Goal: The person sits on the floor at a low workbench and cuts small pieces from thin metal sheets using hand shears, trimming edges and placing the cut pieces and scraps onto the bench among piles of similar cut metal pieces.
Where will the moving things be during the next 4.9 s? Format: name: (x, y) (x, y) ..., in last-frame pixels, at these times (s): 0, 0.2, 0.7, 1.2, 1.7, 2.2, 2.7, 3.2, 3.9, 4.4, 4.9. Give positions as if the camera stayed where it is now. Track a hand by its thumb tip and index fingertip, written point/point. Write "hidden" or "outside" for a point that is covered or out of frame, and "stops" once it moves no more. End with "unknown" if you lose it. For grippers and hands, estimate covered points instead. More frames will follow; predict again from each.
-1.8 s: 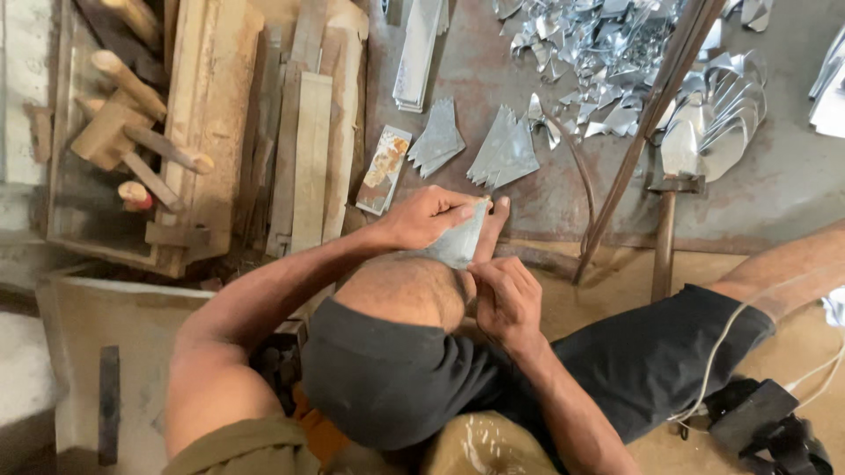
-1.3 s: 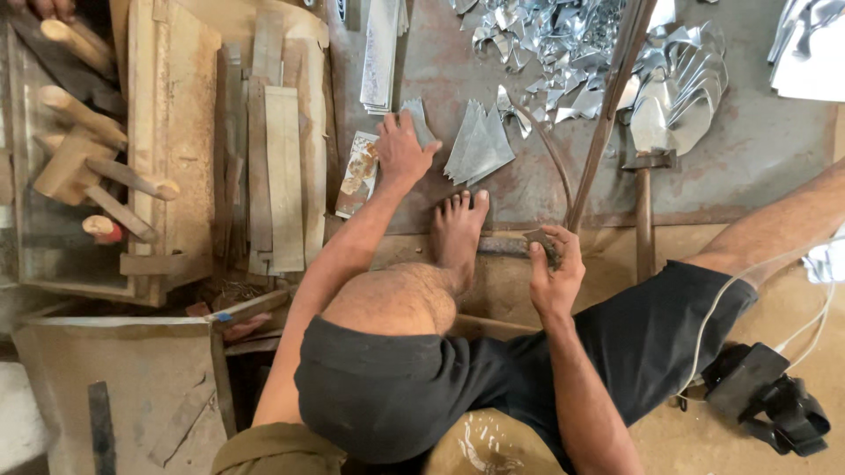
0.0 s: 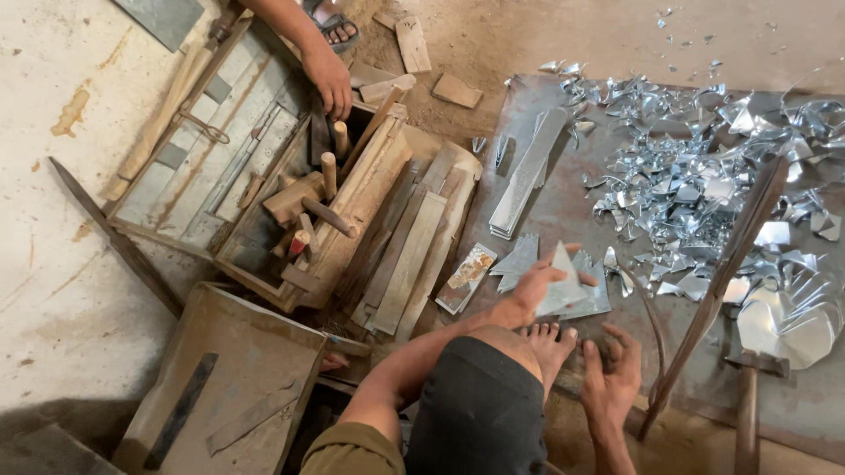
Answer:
small flat gray sharpening stone: (607, 356) (603, 318) (609, 312) (613, 308) (624, 307) (602, 314) (600, 377) (576, 343) (557, 373) (631, 388) (617, 379)
triangular sheet metal piece: (562, 284) (576, 283) (586, 278) (585, 279) (585, 282) (582, 277) (557, 304) (530, 353) (539, 351) (530, 254) (530, 260)
left hand: (566, 271)/(585, 242) (581, 265)/(596, 238) (584, 247)/(594, 238) (584, 235)/(618, 259) (571, 242)/(606, 247) (563, 236)/(591, 228) (578, 279)/(571, 272) (556, 329)/(563, 327) (561, 332)/(566, 340) (538, 264)/(523, 235) (531, 269)/(524, 235)
right hand: (590, 346)/(607, 329) (593, 315)/(610, 300) (605, 307)/(615, 291) (605, 303)/(620, 288) (616, 304)/(625, 293) (603, 312)/(606, 298) (591, 365)/(612, 354) (569, 341)/(573, 332) (564, 382)/(561, 368) (626, 388)/(641, 375) (612, 380)/(627, 370)

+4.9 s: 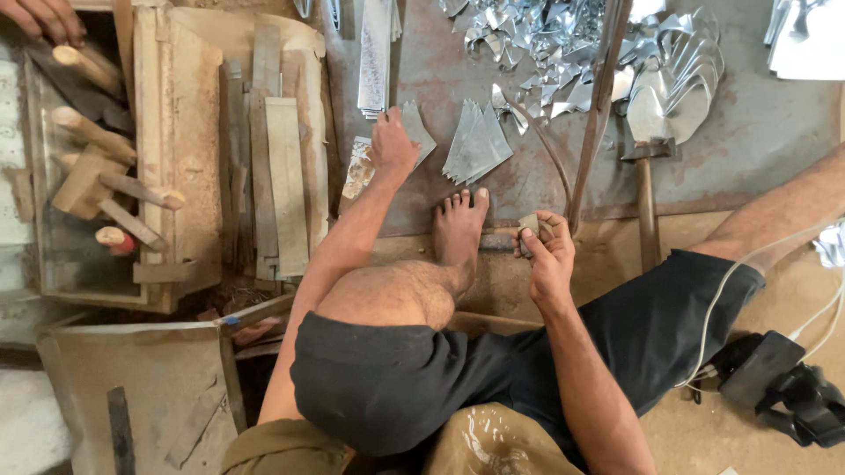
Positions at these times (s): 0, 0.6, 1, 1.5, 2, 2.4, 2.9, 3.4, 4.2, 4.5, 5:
small flat gray sharpening stone: (529, 227) (527, 226) (528, 224) (502, 182) (474, 194) (459, 195) (496, 195) (509, 212) (529, 236) (568, 237) (518, 222)
triangular sheet metal piece: hidden (413, 140) (415, 141) (459, 161) (456, 147) (455, 136) (451, 163) (441, 241) (465, 156) (480, 139) (480, 139)
left hand: (421, 144)/(398, 108) (410, 135)/(393, 86) (413, 133)/(410, 92) (442, 126)/(473, 109) (409, 110)/(441, 80) (403, 103)/(429, 73) (460, 135)/(454, 114) (451, 212)/(465, 195) (462, 131)/(477, 122) (435, 102)/(412, 66) (429, 132)/(403, 105)
right hand: (526, 230)/(537, 214) (522, 226)/(532, 211) (524, 224)/(534, 209) (496, 183)/(506, 163) (486, 179)/(482, 166) (480, 174)/(475, 163) (494, 205)/(505, 185) (464, 238)/(465, 216) (521, 236)/(531, 221) (554, 232)/(567, 217) (507, 223)/(516, 208)

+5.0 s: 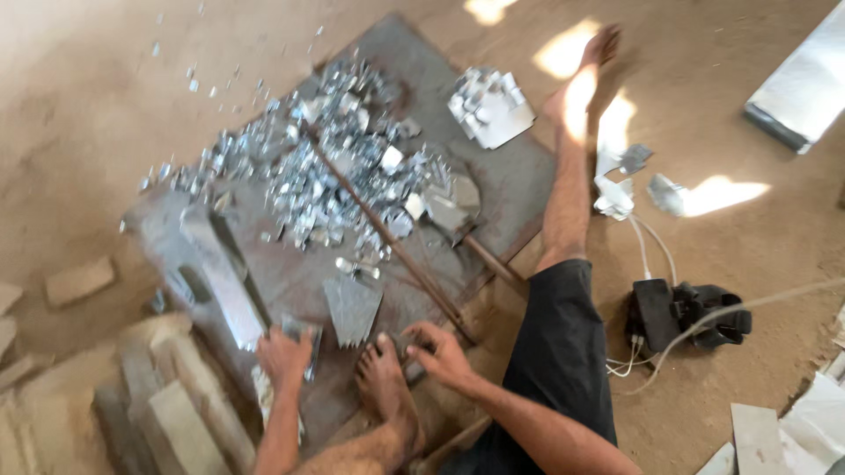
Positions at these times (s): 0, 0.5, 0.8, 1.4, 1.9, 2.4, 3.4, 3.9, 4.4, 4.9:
small flat gray sharpening stone: (416, 343) (429, 331) (420, 340) (369, 329) (356, 318) (337, 329) (329, 342) (393, 369) (393, 377) (394, 385)
triangular sheet metal piece: (302, 338) (295, 334) (242, 339) (331, 342) (325, 328) (308, 320) (311, 322) (347, 395) (352, 408) (348, 344)
left hand: (310, 324)/(276, 319) (301, 306)/(292, 309) (229, 321)/(222, 292) (309, 305)/(328, 296) (301, 300)/(313, 279) (272, 308)/(290, 276) (262, 315)/(272, 287) (352, 382)/(347, 373) (344, 380)/(351, 378) (331, 330)/(340, 317)
right hand: (409, 350)/(407, 333) (419, 335)/(417, 319) (415, 343)/(411, 327) (369, 336)/(360, 319) (351, 322)/(342, 307) (344, 325)/(334, 316) (336, 330)/(321, 328) (396, 371)/(392, 356) (362, 384)/(355, 385) (395, 384)/(387, 378)

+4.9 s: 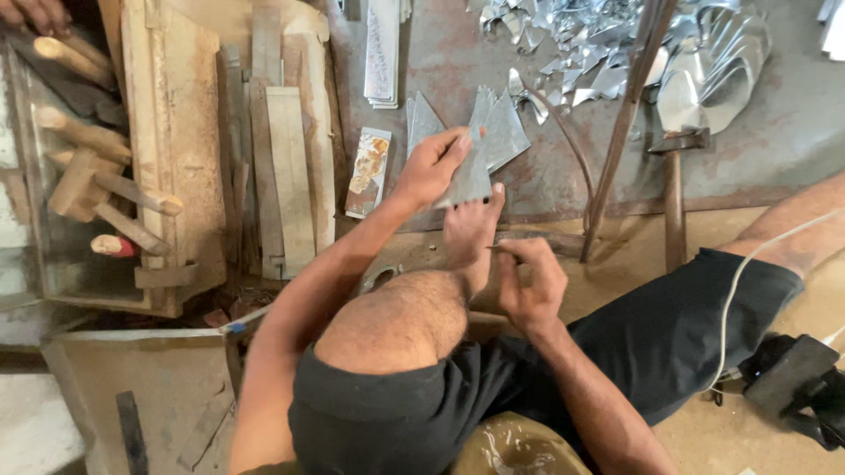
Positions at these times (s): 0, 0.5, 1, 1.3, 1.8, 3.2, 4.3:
small flat gray sharpening stone: (507, 253) (571, 231) (561, 228) (557, 227) (555, 227) (529, 165) (493, 187)
triangular sheet metal piece: (470, 172) (499, 128) stops
triangular sheet metal piece: (422, 121) (422, 121) (427, 113) (427, 113) (446, 127) (481, 158) (471, 152)
left hand: (466, 145)/(479, 137) (400, 62)/(413, 48) (431, 118)/(404, 89) (445, 126)/(400, 93) (457, 124)/(440, 111) (448, 116)/(475, 75) (420, 102)/(439, 60)
right hand: (506, 252)/(506, 243) (559, 232)/(575, 213) (548, 226)/(561, 204) (545, 228)/(556, 207) (545, 228)/(556, 208) (523, 173)/(535, 154) (507, 190)/(508, 187)

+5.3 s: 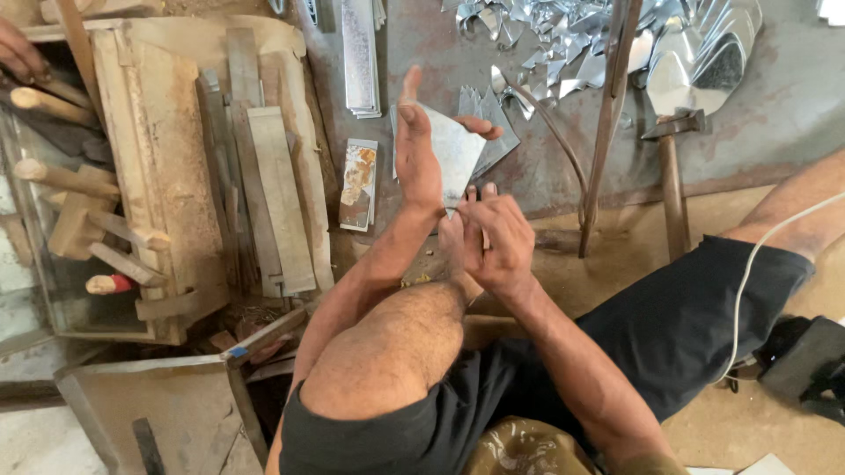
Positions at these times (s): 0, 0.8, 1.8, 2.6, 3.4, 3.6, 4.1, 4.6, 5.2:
small flat gray sharpening stone: (457, 211) (492, 230) hidden (545, 254) (534, 236) (541, 237) (502, 176) hidden hidden
triangular sheet metal piece: (453, 150) (464, 181) (447, 257) (483, 131) stops
triangular sheet metal piece: (403, 144) (403, 144) (403, 144) hidden (410, 135) (415, 138) (414, 146) (457, 168) (450, 153)
left hand: (405, 117)/(420, 71) (452, 127)/(453, 123) (459, 220)/(475, 205) (441, 124)/(414, 100) (416, 154)/(392, 131) (424, 150)/(413, 131) (382, 107)/(409, 86) (423, 142)/(429, 87) (404, 128)/(402, 77)
right hand: (479, 195)/(475, 189) (486, 235)/(497, 218) (469, 251)/(483, 217) (532, 248)/(538, 236) (528, 239)/(537, 222) (526, 235)/(537, 215) (496, 183)/(511, 158) (488, 195)/(487, 185) (473, 201)/(474, 193)

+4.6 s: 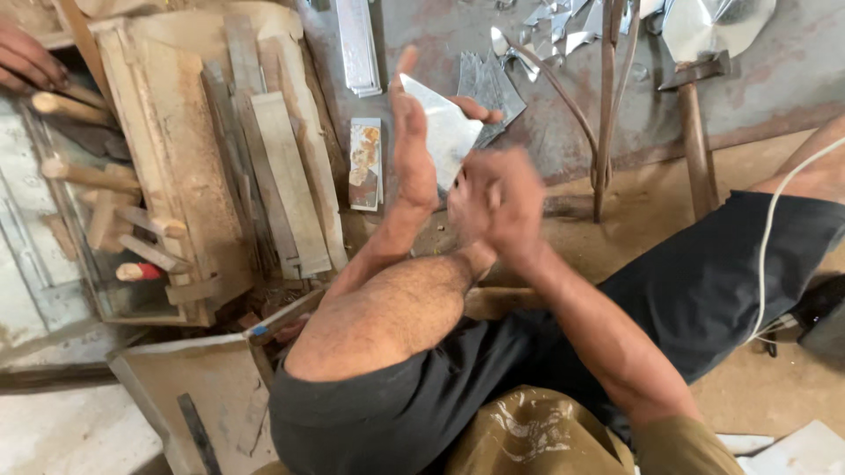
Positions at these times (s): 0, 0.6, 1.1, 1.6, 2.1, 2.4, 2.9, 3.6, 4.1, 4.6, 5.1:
small flat gray sharpening stone: hidden hidden (516, 180) (477, 183) (516, 192) (538, 197) (573, 205) (551, 188) (538, 190) (540, 190) (520, 138)
triangular sheet metal piece: (445, 132) (437, 118) (441, 184) (452, 216) (457, 199) (451, 194) (480, 111) (485, 102) stops
left hand: (406, 107)/(413, 50) (387, 94)/(386, 43) (461, 154)/(456, 125) (462, 179)/(479, 159) (464, 170)/(475, 155) (459, 161)/(472, 152) (463, 88)/(459, 87) (427, 122)/(384, 87) (412, 101)/(392, 80) (405, 105)/(381, 61) (386, 94)/(390, 58)
right hand: (480, 158)/(477, 147) (465, 165)/(464, 156) (508, 189)/(517, 157) (474, 190)/(473, 174) (468, 198)/(465, 192) (470, 234)/(456, 233) (558, 206)/(570, 186) (547, 194)/(560, 171) (536, 194)/(548, 171) (536, 195)/(548, 172) (530, 128)/(540, 100)

